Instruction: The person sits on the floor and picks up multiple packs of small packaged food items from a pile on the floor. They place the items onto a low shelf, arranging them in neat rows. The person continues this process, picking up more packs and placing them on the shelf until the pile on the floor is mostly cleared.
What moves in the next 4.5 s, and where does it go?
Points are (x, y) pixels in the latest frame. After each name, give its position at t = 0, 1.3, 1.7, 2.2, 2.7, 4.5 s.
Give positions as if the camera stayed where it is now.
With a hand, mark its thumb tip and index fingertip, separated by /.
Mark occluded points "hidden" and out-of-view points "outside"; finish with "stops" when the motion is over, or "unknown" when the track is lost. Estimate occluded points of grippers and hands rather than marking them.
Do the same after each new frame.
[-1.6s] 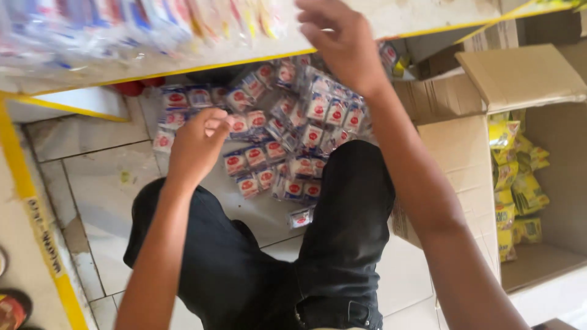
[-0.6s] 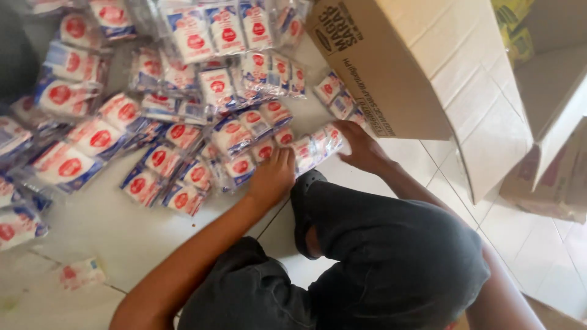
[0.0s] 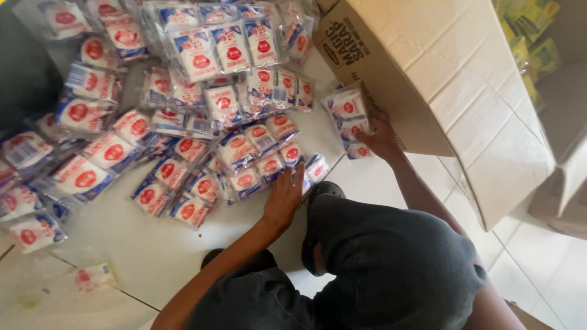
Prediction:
red-white-blue seasoning pack: hidden (165, 134) (136, 135) (51, 161) hidden hidden
red-white-blue seasoning pack: hidden (201, 108) (188, 105) (147, 56) outside hidden
left hand: (293, 198)/(301, 164) (169, 130)/(147, 121) (141, 137)/(119, 130) (31, 155)/(16, 128) unknown
right hand: (355, 134)/(358, 123) (213, 103)/(217, 84) (180, 119)/(193, 109) (162, 68)/(136, 25) unknown

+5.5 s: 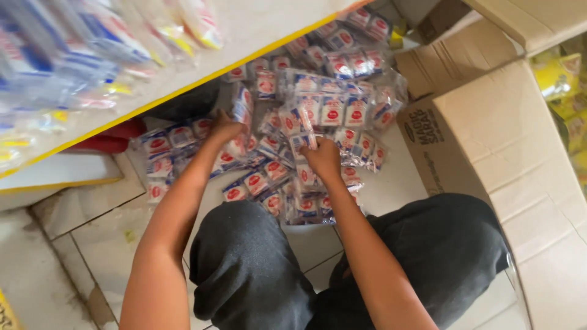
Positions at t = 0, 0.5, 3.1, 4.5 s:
red-white-blue seasoning pack: (240, 115) (245, 141) hidden hidden
red-white-blue seasoning pack: (299, 136) (309, 102) hidden hidden
left hand: (244, 129)/(223, 113) (234, 148)/(243, 129) (332, 77)/(314, 76) (295, 134)/(290, 119)
right hand: (301, 148)/(307, 145) (324, 110)/(309, 97) (318, 112)/(309, 90) (349, 157)/(346, 140)

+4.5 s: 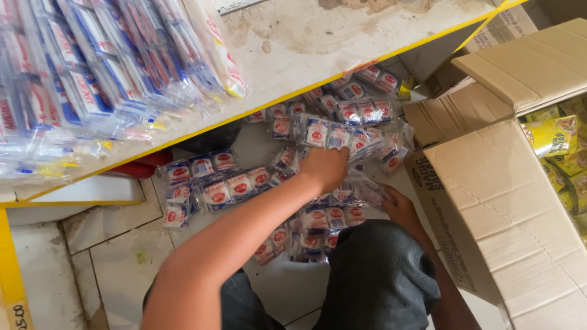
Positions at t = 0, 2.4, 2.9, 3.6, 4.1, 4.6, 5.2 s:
red-white-blue seasoning pack: (338, 138) hidden outside hidden hidden hidden hidden
red-white-blue seasoning pack: hidden hidden hidden hidden (334, 158) (325, 154) (322, 122)
red-white-blue seasoning pack: hidden (342, 125) (342, 125) (342, 125) (372, 136) (371, 143) (358, 129)
right hand: (385, 201)/(383, 185) outside outside (406, 173)/(398, 160) (384, 146)/(392, 127) (371, 163)/(388, 128) (369, 148)/(371, 128)

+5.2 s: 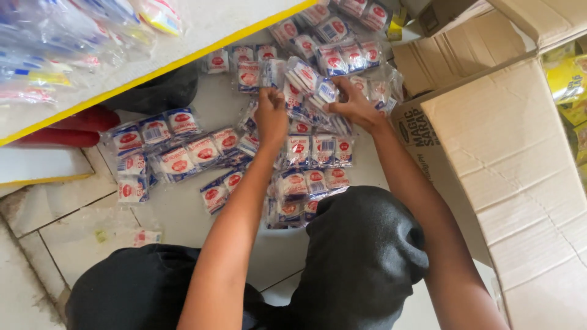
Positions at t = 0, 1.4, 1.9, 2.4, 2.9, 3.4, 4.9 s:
red-white-blue seasoning pack: (271, 81) outside outside outside outside stops
red-white-blue seasoning pack: (314, 84) outside outside outside outside outside outside

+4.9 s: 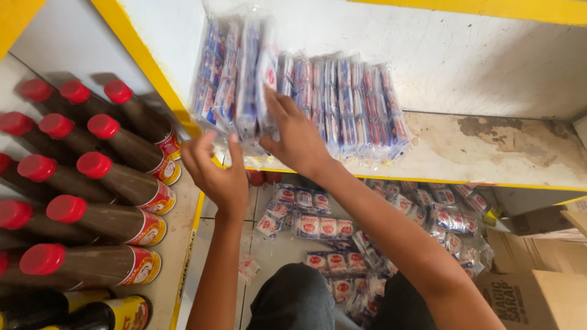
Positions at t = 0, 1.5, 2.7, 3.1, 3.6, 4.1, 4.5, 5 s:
red-white-blue seasoning pack: (268, 78) (357, 84) (357, 84) (357, 84) (357, 84) (357, 84) hidden hidden
large red-white-blue seasoning pack: (326, 227) (326, 227) (368, 230) (387, 249) (400, 255) (372, 106) (355, 80) (354, 79)
red-white-blue seasoning pack: (336, 262) (336, 262) (336, 262) (395, 272) (408, 262) (432, 119) (382, 79) (387, 78)
left hand: (237, 137)/(218, 132) (327, 240)/(317, 240) (367, 226)/(369, 214) (401, 267)/(376, 248) (411, 264)/(407, 240) (395, 104)/(381, 111) (373, 65)/(366, 69) (365, 81)/(364, 79)
right hand: (262, 140)/(268, 83) (420, 270)/(417, 264) (400, 285)/(395, 271) (386, 285)/(389, 271) (422, 279)/(416, 280) (458, 127)/(446, 137) (397, 74)/(400, 87) (391, 81)/(402, 88)

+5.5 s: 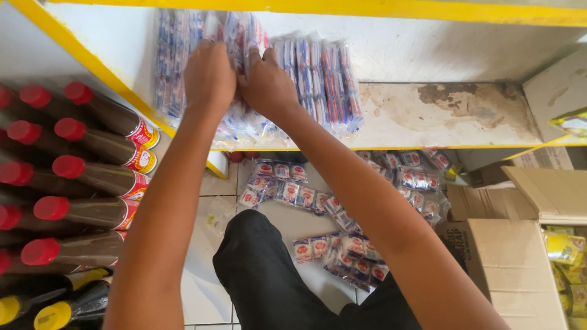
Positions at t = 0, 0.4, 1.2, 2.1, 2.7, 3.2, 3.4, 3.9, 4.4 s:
red-white-blue seasoning pack: hidden hidden (363, 240) (368, 229) (376, 244) (314, 176) (267, 110) (254, 102) (262, 108)
red-white-blue seasoning pack: hidden hidden (371, 270) (375, 265) (384, 255) (376, 209) (336, 126) (274, 102) (281, 107)
left hand: (225, 61)/(221, 57) (244, 83)/(225, 61) (351, 253)/(348, 240) (362, 244)/(362, 236) (363, 267)/(361, 236) (304, 178)/(293, 155) (268, 108)/(250, 85) (254, 103)/(250, 101) (269, 89)/(263, 73)
right hand: (237, 77)/(257, 50) (270, 95)/(286, 76) (380, 276)/(384, 269) (379, 275)/(383, 252) (382, 261)/(385, 252) (395, 229)/(372, 198) (344, 140)/(337, 117) (269, 111)/(286, 99) (276, 98)/(296, 92)

